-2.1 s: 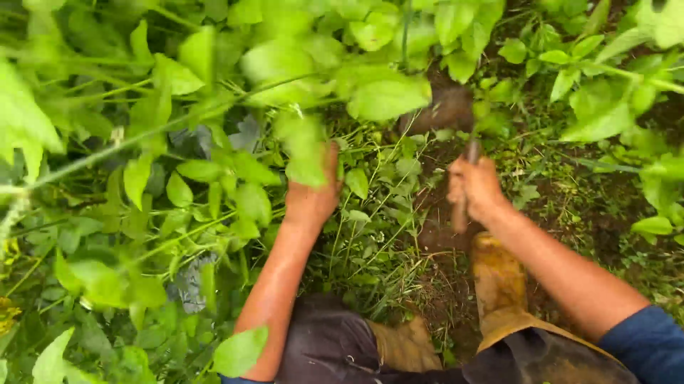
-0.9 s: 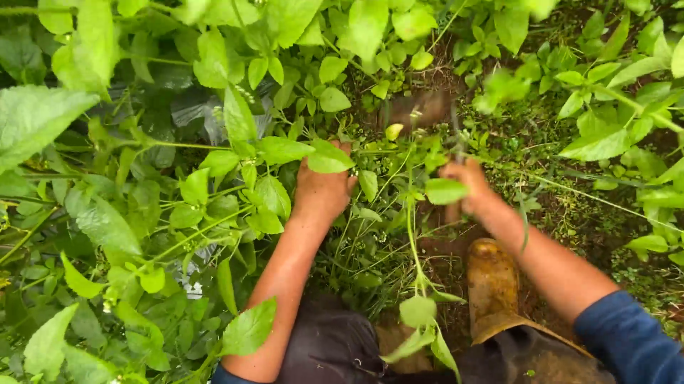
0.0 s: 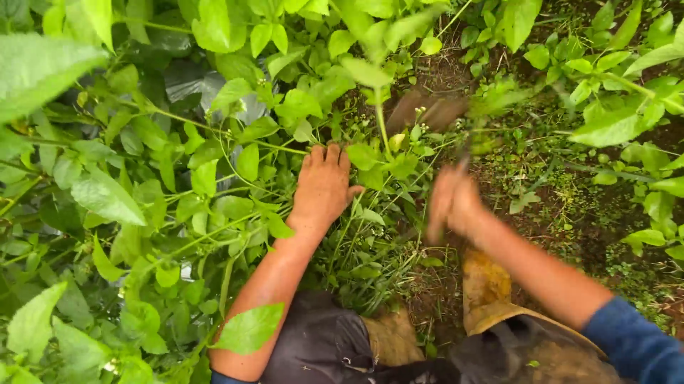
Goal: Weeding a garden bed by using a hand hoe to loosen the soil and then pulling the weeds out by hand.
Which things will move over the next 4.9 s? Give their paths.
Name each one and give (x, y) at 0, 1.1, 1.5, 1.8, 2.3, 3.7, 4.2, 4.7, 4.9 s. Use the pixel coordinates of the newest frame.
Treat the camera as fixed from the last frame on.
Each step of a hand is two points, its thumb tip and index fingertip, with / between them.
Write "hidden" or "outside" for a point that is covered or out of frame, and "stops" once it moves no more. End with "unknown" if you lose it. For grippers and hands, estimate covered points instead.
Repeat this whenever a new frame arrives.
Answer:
hand hoe with wooden handle: (465, 144) (494, 70) (453, 117) (417, 144) (403, 179) (458, 91) (407, 111) (380, 152) (373, 139)
bunch of leafy green weeds: (358, 181) (347, 198) (347, 204) (347, 205) (336, 218) (340, 246) (337, 256) (333, 262) (332, 261)
left hand: (359, 194)/(344, 156) (340, 206)/(342, 176) (340, 216)/(341, 193) (339, 217)/(341, 191) (340, 236)/(317, 191) (347, 281)/(325, 244) (350, 285)/(325, 253) (350, 289)/(325, 264) (351, 292)/(324, 265)
right hand: (450, 180)/(455, 189) (442, 114)/(446, 124) (433, 164)/(442, 162) (404, 179)/(410, 182) (404, 212)/(408, 213) (438, 161)/(440, 157) (411, 178)/(416, 176) (394, 199)/(401, 205) (378, 202)/(385, 206)

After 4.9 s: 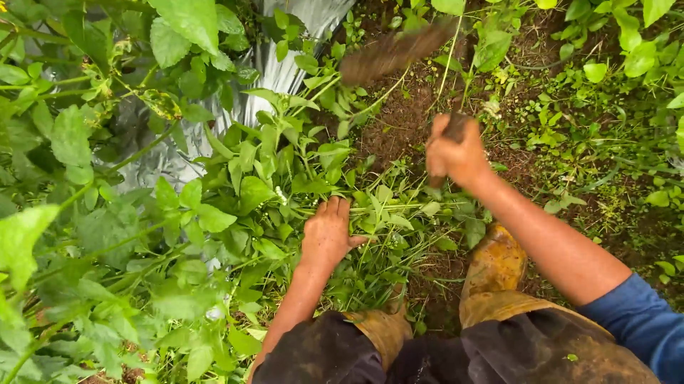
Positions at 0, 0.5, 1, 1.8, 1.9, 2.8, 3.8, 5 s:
hand hoe with wooden handle: (454, 80) (429, 183) (427, 124) (429, 40) (385, 103) (357, 119) (369, 160) (356, 194)
bunch of leafy green weeds: (355, 208) (334, 202) (337, 200) (343, 207) (342, 209) (346, 224) (350, 232) (361, 247)
left hand: (365, 244)/(346, 209) (373, 195)/(358, 147) (352, 203)/(311, 160) (345, 222)/(300, 220) (344, 223)/(303, 224) (339, 233)/(315, 242) (338, 245)/(316, 239) (354, 263)/(338, 258)
right hand: (433, 153)/(438, 160) (426, 200)/(434, 211) (424, 165)/(434, 187) (382, 140)/(390, 139) (375, 165)/(381, 168) (371, 187)/(378, 188) (397, 190)/(402, 193) (389, 224)/(404, 226)

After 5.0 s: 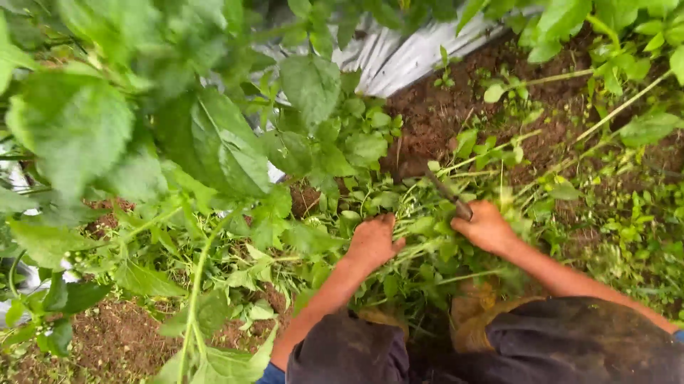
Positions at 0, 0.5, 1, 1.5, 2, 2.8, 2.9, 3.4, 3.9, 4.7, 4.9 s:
hand hoe with wooden handle: (438, 185) (461, 182) (481, 182) (588, 136) (536, 155) (480, 208) (478, 209) (560, 40) (434, 108) (420, 139) (441, 108)
bunch of leafy green weeds: (411, 233) (416, 235) (419, 236) (425, 245) (426, 251) (416, 246) (416, 246) (416, 246) (416, 246) (408, 245) (408, 245)
small leafy weed clump: (353, 133) (353, 133) (353, 133) (353, 133) (353, 133) (353, 133) (333, 128) (361, 166) (365, 172) stops
left hand: (407, 244)/(388, 231) (403, 248)/(388, 233) (406, 252)/(389, 239) (404, 257)/(385, 252) (407, 268)/(392, 249) (435, 189)/(440, 152) (385, 152)/(365, 124) (361, 187)/(344, 189) (365, 198)/(355, 195) (360, 207)/(355, 194) (358, 211)/(354, 198)
right hand: (453, 228)/(467, 237) (466, 222)/(472, 228) (482, 217)/(483, 217) (510, 194)/(516, 196) (512, 213)/(517, 215) (479, 252)/(483, 256) (477, 254)/(483, 259) (478, 133)/(488, 135) (424, 167)/(434, 173) (417, 184)/(420, 184) (423, 167)/(431, 169)

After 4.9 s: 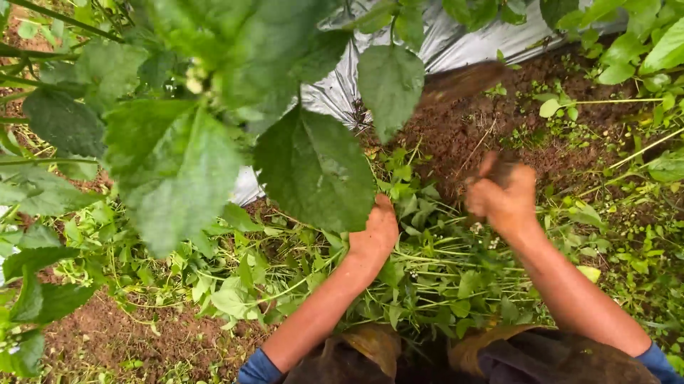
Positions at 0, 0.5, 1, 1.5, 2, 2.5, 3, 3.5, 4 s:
hand hoe with wooden handle: (500, 123) (517, 114) (442, 142) (430, 169) (496, 138) (529, 159) (495, 186) (526, 235) (676, 298)
bunch of leafy green weeds: (433, 261) (428, 262) (422, 269) (418, 278) (422, 279) (428, 281) (427, 285) (464, 281) (464, 281)
small leafy weed clump: (398, 179) (401, 188) (393, 198) (394, 231) hidden hidden hidden hidden hidden
left hand: (383, 219)/(377, 204) (377, 228)/(371, 212) (378, 234)/(373, 216) (377, 256)/(372, 263) (378, 262)/(371, 266) (382, 255)/(375, 253) (370, 242)/(362, 234) (512, 278)/(483, 213) (487, 303)/(529, 250)
right hand: (469, 183)/(477, 186) (474, 182)/(481, 186) (426, 193)/(432, 204) (431, 205)/(437, 221) (464, 197)/(468, 202) (499, 214)/(504, 224) (488, 233)/(493, 239) (531, 276)/(536, 284) (616, 337)/(622, 346)

